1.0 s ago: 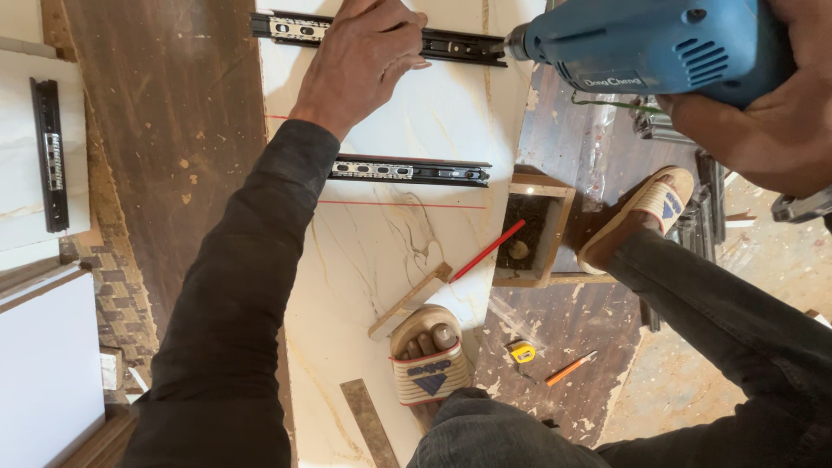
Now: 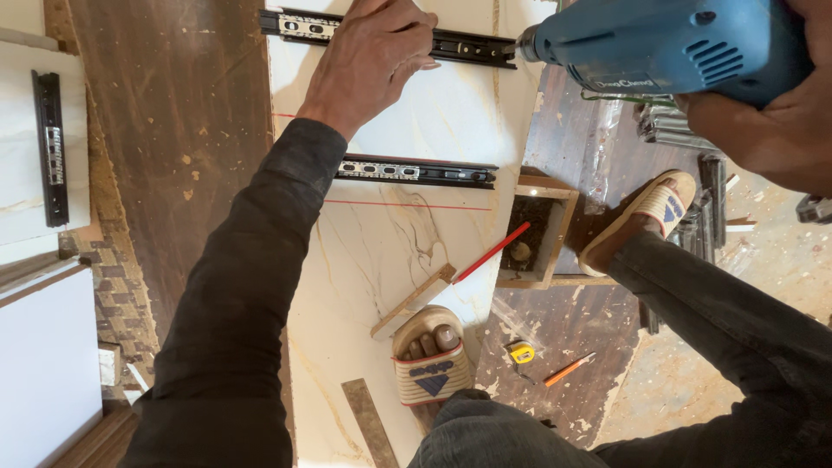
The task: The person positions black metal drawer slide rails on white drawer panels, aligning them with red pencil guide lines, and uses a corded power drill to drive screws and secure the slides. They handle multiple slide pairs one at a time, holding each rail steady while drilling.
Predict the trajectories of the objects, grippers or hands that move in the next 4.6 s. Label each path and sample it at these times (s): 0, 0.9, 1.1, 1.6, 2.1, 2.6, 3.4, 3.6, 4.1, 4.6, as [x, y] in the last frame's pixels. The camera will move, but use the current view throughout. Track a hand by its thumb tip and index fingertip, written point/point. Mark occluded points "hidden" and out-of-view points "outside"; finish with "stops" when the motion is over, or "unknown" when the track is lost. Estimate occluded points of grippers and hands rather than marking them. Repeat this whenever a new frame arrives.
blue corded power drill: [670, 47] [619, 102] [625, 125] [606, 132] [601, 120] [772, 205] [716, 275] [717, 272] [721, 267] [797, 280]
left hand: [428, 60]/[412, 57] [428, 66]/[427, 59] [419, 66]/[423, 55] [413, 69]/[423, 54] [423, 66]/[429, 56] [431, 62]/[414, 54] [515, 236]/[513, 225] [518, 229]/[518, 227] [520, 220]/[516, 213] [578, 245]/[586, 236]
right hand: [676, 93]/[704, 22] [686, 153]/[614, 79] [684, 185]/[608, 112] [680, 202]/[595, 130] [672, 154]/[605, 106] [761, 260]/[822, 194] [701, 316]/[773, 253] [702, 319]/[769, 253] [722, 309]/[779, 247] [773, 313]/[791, 292]

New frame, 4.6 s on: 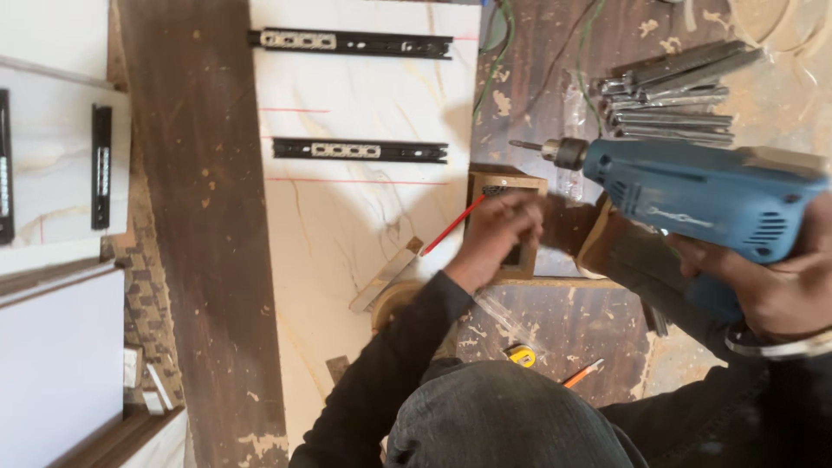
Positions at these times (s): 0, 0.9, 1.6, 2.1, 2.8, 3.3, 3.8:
blue corded power drill: [702, 195] [606, 168] [659, 120] [671, 143] [648, 163] [602, 126] [452, 9]
small dark screw: hidden [429, 124] [467, 87] [470, 126] [442, 178] [396, 157] [293, 20]
left hand: [536, 213]/[543, 205] [415, 117]/[443, 117] [362, 61]/[314, 26] [330, 44]/[292, 18] [266, 36]/[256, 25] [269, 43]/[258, 46] [275, 36]/[261, 39]
right hand: [688, 231]/[700, 207] [615, 212]/[641, 135] [678, 179]/[657, 155] [701, 192]/[667, 195] [667, 182]/[639, 165] [614, 143]/[611, 103] [464, 49]/outside

